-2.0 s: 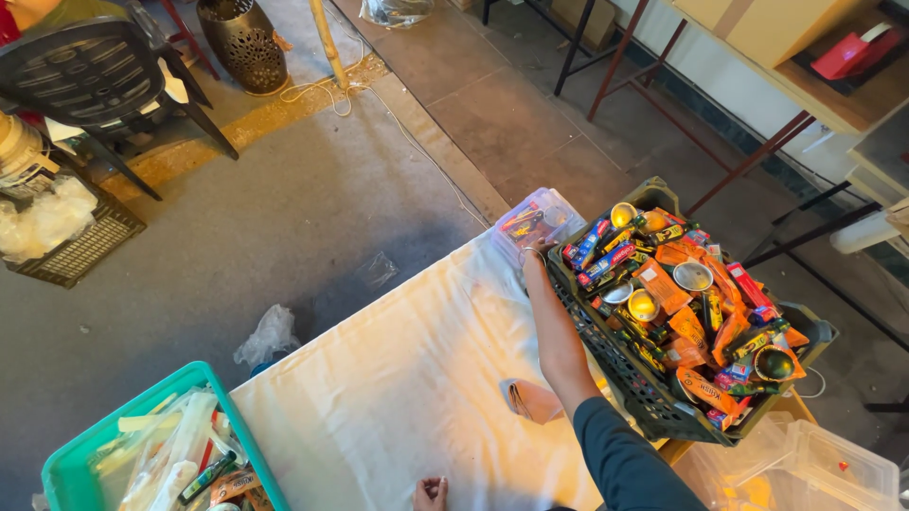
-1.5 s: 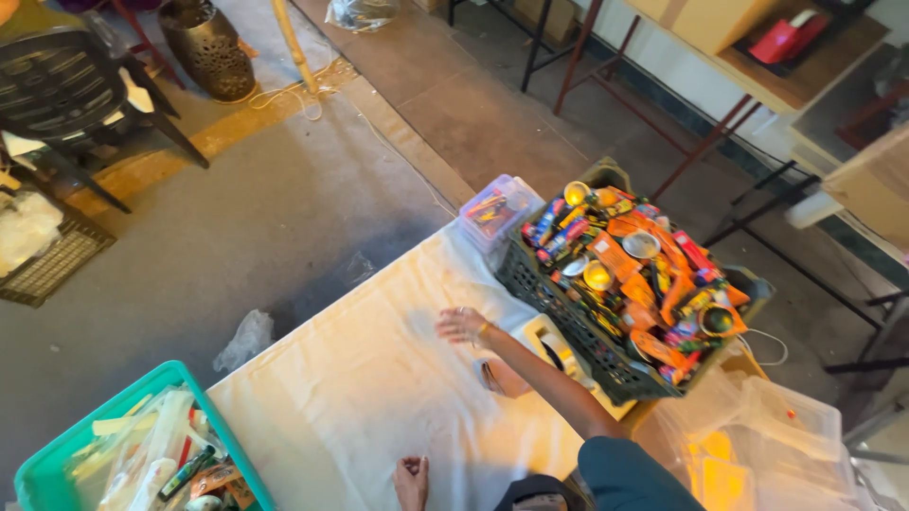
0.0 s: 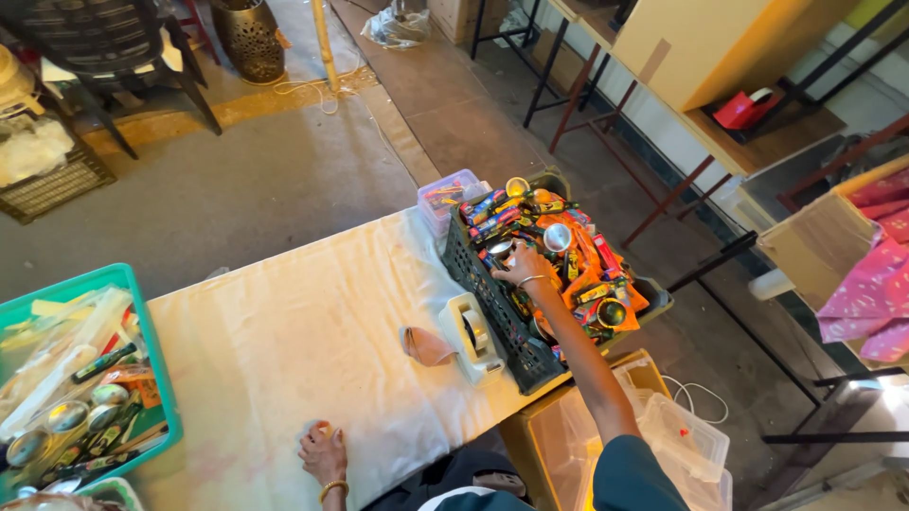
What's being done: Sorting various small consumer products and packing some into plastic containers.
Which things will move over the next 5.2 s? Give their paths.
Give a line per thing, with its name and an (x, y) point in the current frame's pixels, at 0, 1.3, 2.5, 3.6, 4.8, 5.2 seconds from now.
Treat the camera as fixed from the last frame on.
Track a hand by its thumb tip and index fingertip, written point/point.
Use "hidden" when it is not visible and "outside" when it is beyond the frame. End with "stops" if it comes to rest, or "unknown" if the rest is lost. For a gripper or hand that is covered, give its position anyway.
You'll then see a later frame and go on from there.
black and yellow glue tube: hidden (392, 384) (368, 347) stops
small shiny metal half-dome cup: (507, 261) (507, 261) (513, 280) hidden hidden hidden
left hand: (340, 428)/(322, 421) (355, 431)/(335, 421) (351, 433)/(333, 423) (352, 428)/(337, 421) stops
right hand: (492, 275)/(519, 241) (381, 379)/(380, 366) (504, 282)/(508, 272) (578, 358)/(598, 342) (585, 337)/(610, 343) (596, 356)/(594, 344)

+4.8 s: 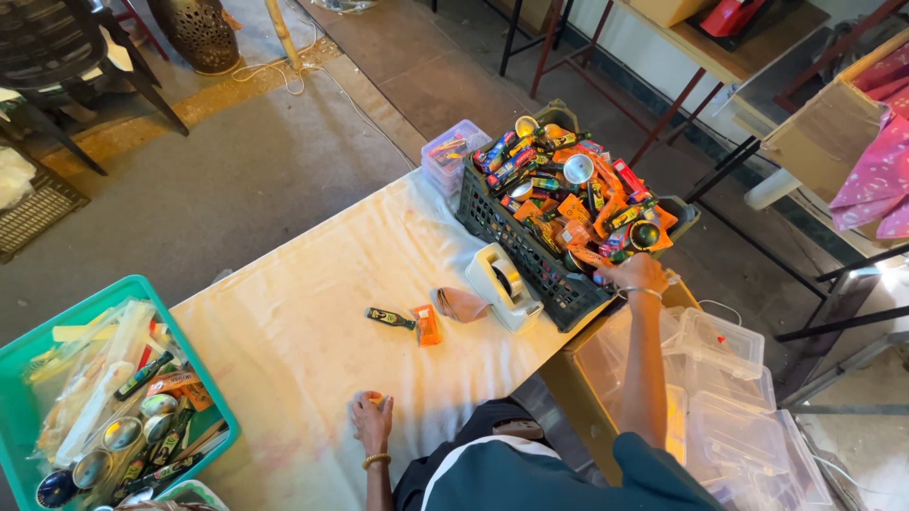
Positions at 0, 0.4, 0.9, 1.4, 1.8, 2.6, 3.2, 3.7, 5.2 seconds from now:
brown folded piece of sandpaper: (460, 304) (460, 304) (460, 304) (460, 304) (460, 304) (460, 304) (444, 308) (406, 302) (323, 371)
blue and red glue tube pack: (605, 277) (606, 278) (601, 271) (604, 266) (552, 275) (392, 367) (377, 369) (368, 357) hidden
left hand: (391, 396)/(374, 394) (391, 398)/(376, 395) (390, 399)/(374, 398) (388, 399)/(373, 398) (391, 379)/(380, 373) (392, 382)/(390, 378) (376, 383)/(382, 383) (361, 373)/(369, 373) (324, 349)/(339, 362)
right hand: (598, 268)/(623, 270) (612, 283)/(608, 273) (608, 286)/(595, 277) (609, 275)/(609, 262) (565, 270)/(566, 257) (437, 300)/(435, 290) (459, 301)/(446, 296) (417, 307)/(414, 304) (337, 371)/(342, 351)

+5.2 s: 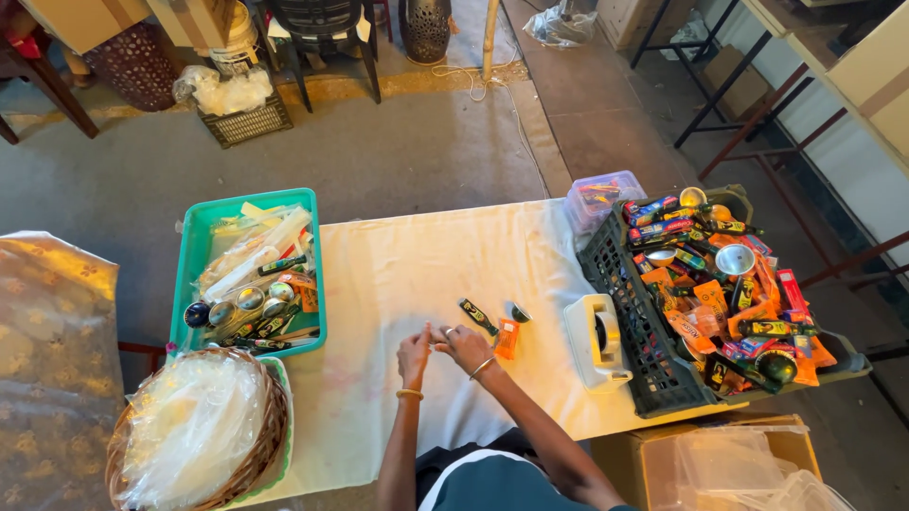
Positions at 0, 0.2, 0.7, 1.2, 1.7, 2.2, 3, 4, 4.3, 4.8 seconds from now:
brown folded piece of sandpaper: (440, 338) (429, 342) (469, 355) (464, 348) (459, 342) (461, 339) (476, 321) (463, 347) stops
blue and red glue tube pack: hidden hidden (454, 352) (446, 344) (439, 338) (445, 336) (458, 319) hidden hidden (450, 344)
left hand: (428, 323)/(433, 340) (418, 326)/(425, 345) (443, 330)/(439, 344) (452, 333)/(452, 350) (422, 325)/(430, 340) (434, 324)/(443, 336) (455, 324)/(450, 319) (446, 334)/(452, 358) (465, 344)/(456, 354) (440, 331)/(443, 333)
right hand: (434, 346)/(444, 332) (434, 351)/(433, 331) (447, 357)/(451, 360) (456, 358)/(464, 339) (453, 352)/(464, 335) (449, 339)/(461, 332) (488, 310)/(479, 315) (448, 338)/(444, 323) (464, 334)/(471, 344) (457, 335)/(461, 339)

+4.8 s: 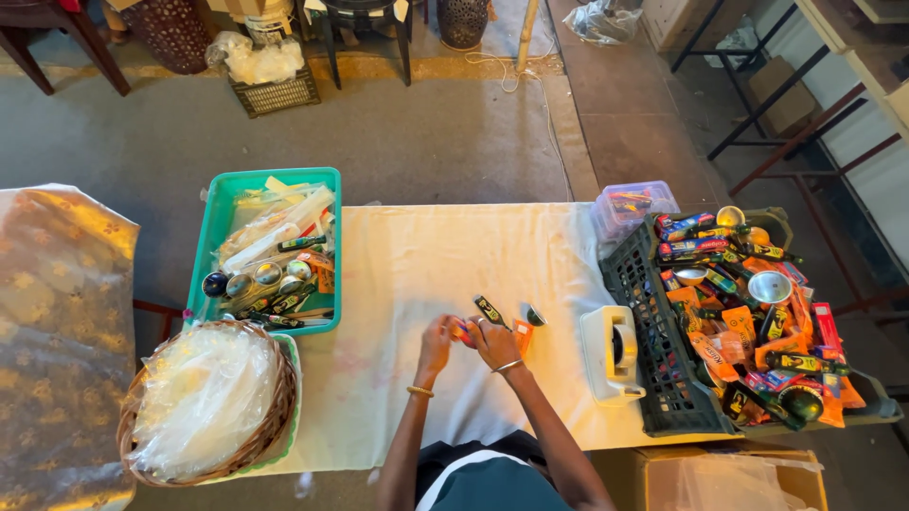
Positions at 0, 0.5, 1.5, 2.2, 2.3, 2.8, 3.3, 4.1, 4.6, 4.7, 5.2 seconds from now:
brown folded piece of sandpaper: (479, 342) (483, 341) hidden (489, 317) (490, 317) (503, 321) (492, 310) (483, 341) (494, 360) (496, 358) (467, 354)
blue and red glue tube pack: (462, 331) (461, 333) (448, 330) (465, 324) (465, 328) (475, 335) (465, 325) (461, 337) (480, 352) (475, 346) (450, 338)
left hand: (452, 317)/(454, 319) (450, 323)/(450, 312) (451, 326)/(450, 323) (440, 325)/(444, 327) (447, 328)/(450, 332) (464, 337)/(463, 331) (453, 322)/(463, 333) (443, 315)/(450, 340) (475, 331)/(472, 330) (475, 330)/(471, 331) (454, 322)/(448, 327)
right hand: (470, 322)/(472, 326) (472, 337)/(466, 336) (454, 336)/(455, 317) (480, 317)/(482, 305) (484, 318)/(490, 300) (497, 310)/(494, 312) (490, 325)/(491, 299) (474, 328)/(479, 328) (478, 326)/(468, 355) (478, 335)/(465, 353) (455, 338)/(454, 345)

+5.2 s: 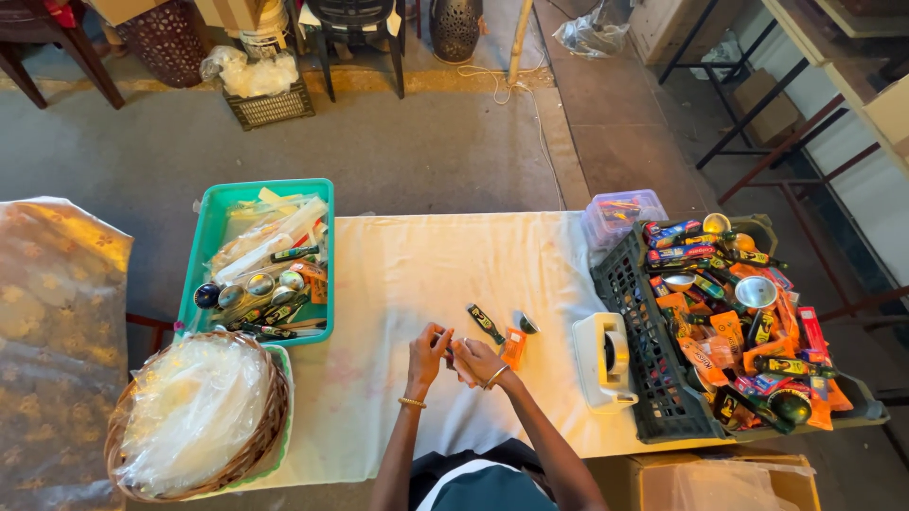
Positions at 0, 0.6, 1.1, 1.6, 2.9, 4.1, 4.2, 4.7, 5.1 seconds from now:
brown folded piece of sandpaper: (463, 361) (455, 357) (475, 331) (467, 363) (469, 353) (484, 333) (487, 334) (482, 337) (479, 338)
blue and red glue tube pack: (446, 345) (436, 329) (431, 335) hidden (446, 351) (462, 348) (467, 345) (431, 335) (446, 344)
left hand: (450, 329)/(445, 334) (428, 319)/(430, 325) (418, 316)/(439, 335) (480, 353)/(457, 359) (446, 340)/(444, 340) (450, 338)/(453, 334) (451, 335)/(455, 328) (440, 336)/(447, 338) (461, 352)/(462, 365)
right hand: (452, 345)/(451, 352) (443, 346)/(457, 334) (468, 329)/(474, 312) (467, 340)/(470, 337) (456, 373)/(471, 356) (484, 332)/(489, 339) (491, 325)/(488, 334) (468, 341)/(475, 339) (458, 353)/(457, 341)

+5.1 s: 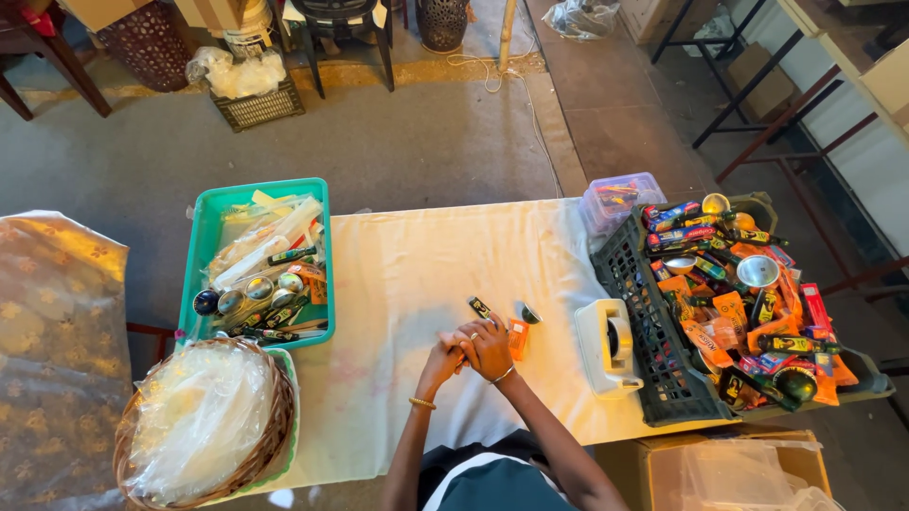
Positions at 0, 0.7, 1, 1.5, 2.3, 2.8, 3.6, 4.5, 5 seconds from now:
brown folded piece of sandpaper: (480, 326) (476, 328) (482, 318) (458, 331) (472, 328) (464, 335) (450, 347) (465, 360) (472, 366)
blue and red glue tube pack: (448, 333) (475, 347) (449, 327) (445, 332) (455, 334) (452, 303) (438, 316) (460, 342) (478, 368)
left hand: (463, 341)/(465, 353) (471, 344)/(471, 339) (447, 335)/(448, 330) (452, 336)/(446, 325) (447, 328)/(436, 311) (451, 331)/(454, 325) (414, 321)/(441, 319) (464, 336)/(462, 332) (468, 348)/(469, 339)
right hand: (459, 341)/(458, 330) (494, 316)/(479, 339) (484, 320)/(482, 313) (463, 333)/(456, 323) (467, 329)/(467, 320) (448, 338)/(444, 315) (450, 342)/(445, 333) (466, 335)/(469, 330) (477, 331)/(466, 361)

